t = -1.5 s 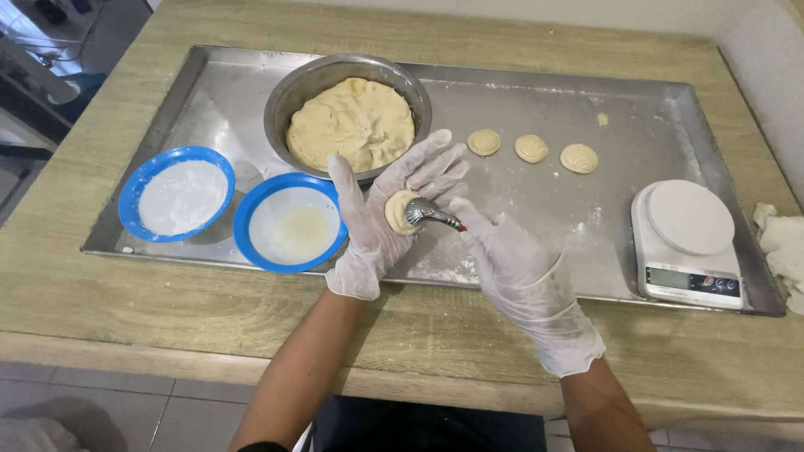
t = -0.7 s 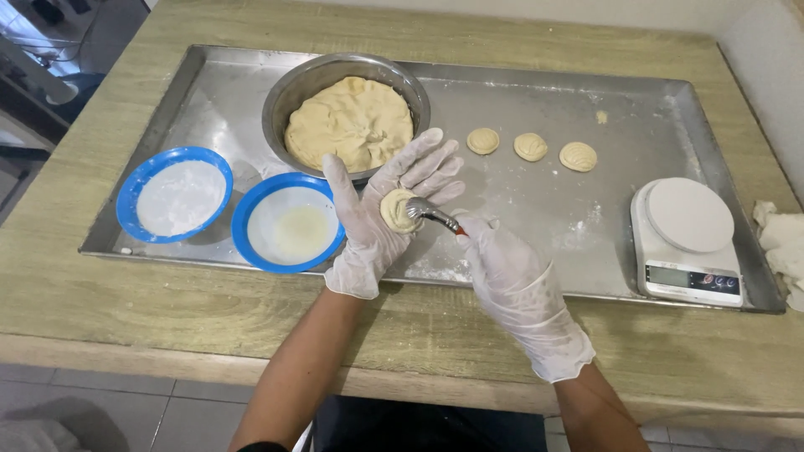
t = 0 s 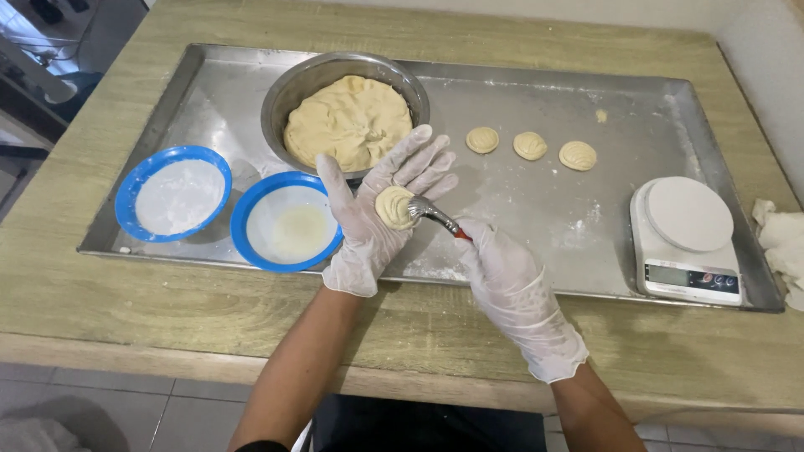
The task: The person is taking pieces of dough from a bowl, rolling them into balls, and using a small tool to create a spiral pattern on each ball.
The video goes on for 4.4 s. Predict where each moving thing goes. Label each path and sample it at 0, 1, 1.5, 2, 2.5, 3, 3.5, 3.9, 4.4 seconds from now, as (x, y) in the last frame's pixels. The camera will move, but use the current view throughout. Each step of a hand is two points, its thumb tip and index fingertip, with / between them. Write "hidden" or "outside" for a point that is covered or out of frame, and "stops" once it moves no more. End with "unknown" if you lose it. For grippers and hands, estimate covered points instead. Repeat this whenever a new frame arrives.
red-handled metal crimping tool: (450, 225) (438, 230) (440, 232) (462, 209) (309, 204) (321, 216) stops
patterned dough disc: (396, 207) (394, 207) (392, 207) (269, 188) (138, 230) (235, 206) (361, 179) (454, 170) (485, 169)
left hand: (309, 166)/(421, 133) (308, 170)/(414, 131) (304, 169)/(411, 128) (156, 169)/(242, 86) outside/(79, 123) (119, 189)/(212, 98) (299, 107)/(378, 108) (297, 69)/(390, 79) (272, 60)/(366, 80)
right hand: (455, 247)/(457, 223) (453, 255)/(452, 236) (446, 257)/(449, 241) (466, 235)/(460, 219) (340, 207)/(335, 210) (306, 188)/(285, 167) (378, 162)/(369, 162) (458, 160)/(451, 153) (495, 160)/(499, 170)

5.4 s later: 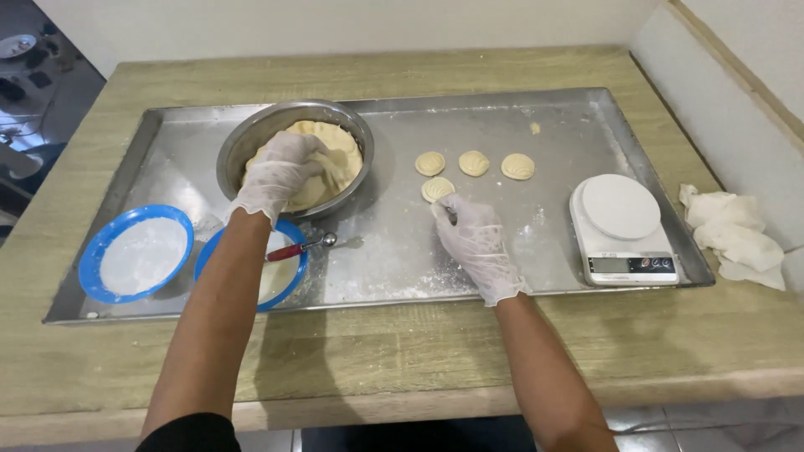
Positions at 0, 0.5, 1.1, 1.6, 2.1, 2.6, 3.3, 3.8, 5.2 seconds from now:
small plain lump of dough: hidden hidden (320, 141) (335, 145) (361, 127) (414, 143) (429, 187) (439, 218) (453, 217)
left hand: (319, 166)/(327, 153) (324, 168)/(313, 151) (313, 158)/(318, 132) (349, 178)/(342, 162) (327, 168)/(332, 156) (351, 168)/(344, 163) (456, 182)/(462, 132) (365, 160)/(366, 148) (447, 202)/(452, 192)
right hand: (438, 212)/(438, 210) (345, 195)/(330, 181) (321, 171)/(325, 162) (328, 158)/(329, 143) (337, 131)/(346, 116) (409, 111)/(404, 136) (468, 139)/(439, 142) (439, 178)/(419, 183) (446, 173)/(442, 183)

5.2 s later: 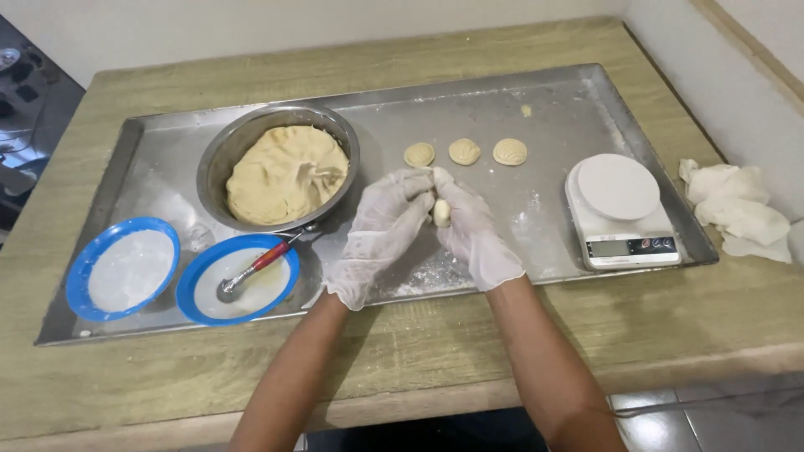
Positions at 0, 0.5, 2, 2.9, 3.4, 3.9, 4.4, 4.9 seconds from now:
small plain lump of dough: (441, 212) hidden (418, 193) (406, 215) (424, 198) (403, 206) (407, 200) (413, 209)
left hand: (432, 198)/(437, 187) (449, 176)/(446, 140) (404, 192)/(410, 181) (407, 207)/(410, 202) (419, 209)/(415, 173) (400, 200)/(404, 187) (407, 198)/(402, 186) (418, 204)/(412, 186)
right hand: (433, 166)/(429, 177) (420, 163)/(404, 163) (409, 216)/(417, 167) (406, 200)/(410, 203) (434, 192)/(439, 181) (400, 226)/(407, 178) (414, 209)/(404, 181) (417, 213)/(410, 199)

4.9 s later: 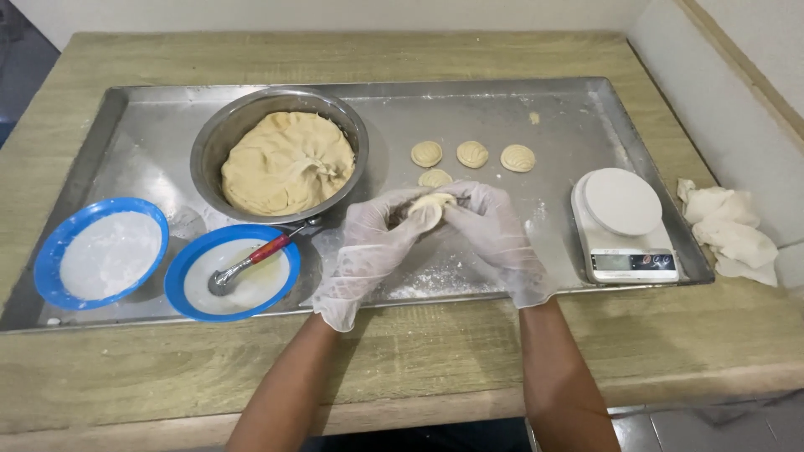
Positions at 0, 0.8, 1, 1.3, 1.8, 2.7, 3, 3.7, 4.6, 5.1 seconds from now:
small plain lump of dough: (430, 208) (415, 201) (441, 203) (423, 203) (428, 205) (428, 208) (420, 197) (402, 187) (382, 213) (382, 212)
left hand: (437, 204)/(431, 184) (412, 199)/(419, 194) (435, 204)/(440, 184) (432, 209)/(421, 176) (432, 214)/(432, 180) (447, 217)/(443, 194) (421, 207)/(421, 176) (386, 178)/(400, 178) (371, 168)/(389, 200) (426, 188)/(410, 187)
right hand: (433, 213)/(427, 198) (416, 219)/(415, 194) (446, 196)/(441, 191) (427, 196)/(417, 185) (446, 207)/(436, 186) (427, 201)/(435, 174) (447, 174)/(443, 175) (464, 171)/(459, 182) (518, 169)/(462, 155) (505, 196)/(435, 159)

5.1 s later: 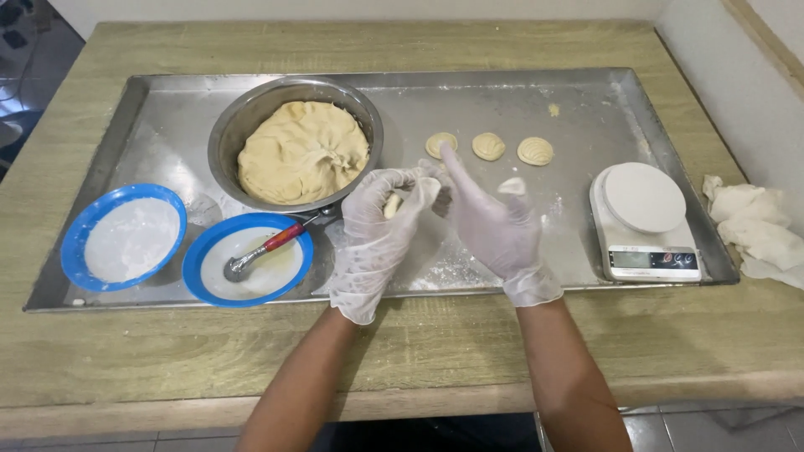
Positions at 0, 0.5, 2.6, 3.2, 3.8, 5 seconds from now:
small plain lump of dough: (393, 205) (409, 209) (411, 216) (405, 211) (399, 207) (417, 216)
left hand: (438, 180)/(422, 180) (436, 199)/(434, 202) (435, 191)/(433, 204) (432, 183)/(441, 197) (438, 192)/(430, 190) (443, 199)/(439, 197)
right hand: (519, 190)/(447, 151) (388, 243)/(428, 141) (475, 180)/(430, 150) (440, 191)/(433, 191) (530, 173)/(427, 160) (519, 155)/(422, 162)

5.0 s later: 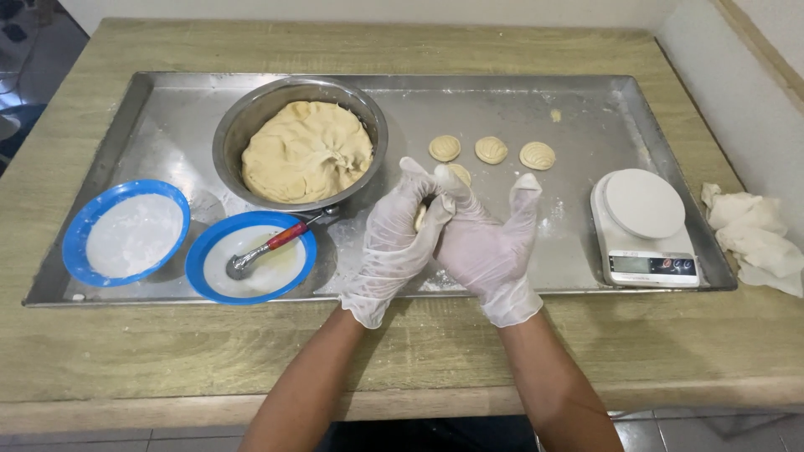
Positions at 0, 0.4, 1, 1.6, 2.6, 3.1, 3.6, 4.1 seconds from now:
small plain lump of dough: (421, 217) (431, 226) (429, 231) (452, 249) (447, 194) (441, 197) (428, 198) (436, 205)
left hand: (447, 201)/(443, 200) (451, 212)/(448, 216) (462, 214)/(454, 213) (482, 230)/(470, 218) (444, 194)/(435, 180) (443, 192)/(434, 174) (432, 194)/(428, 174) (442, 206)/(430, 180)
right hand: (525, 159)/(429, 164) (541, 187)/(433, 155) (470, 182)/(538, 144) (496, 168)/(548, 139) (431, 203)/(437, 172) (434, 205)/(440, 171) (426, 216)/(441, 174) (432, 196)/(442, 186)

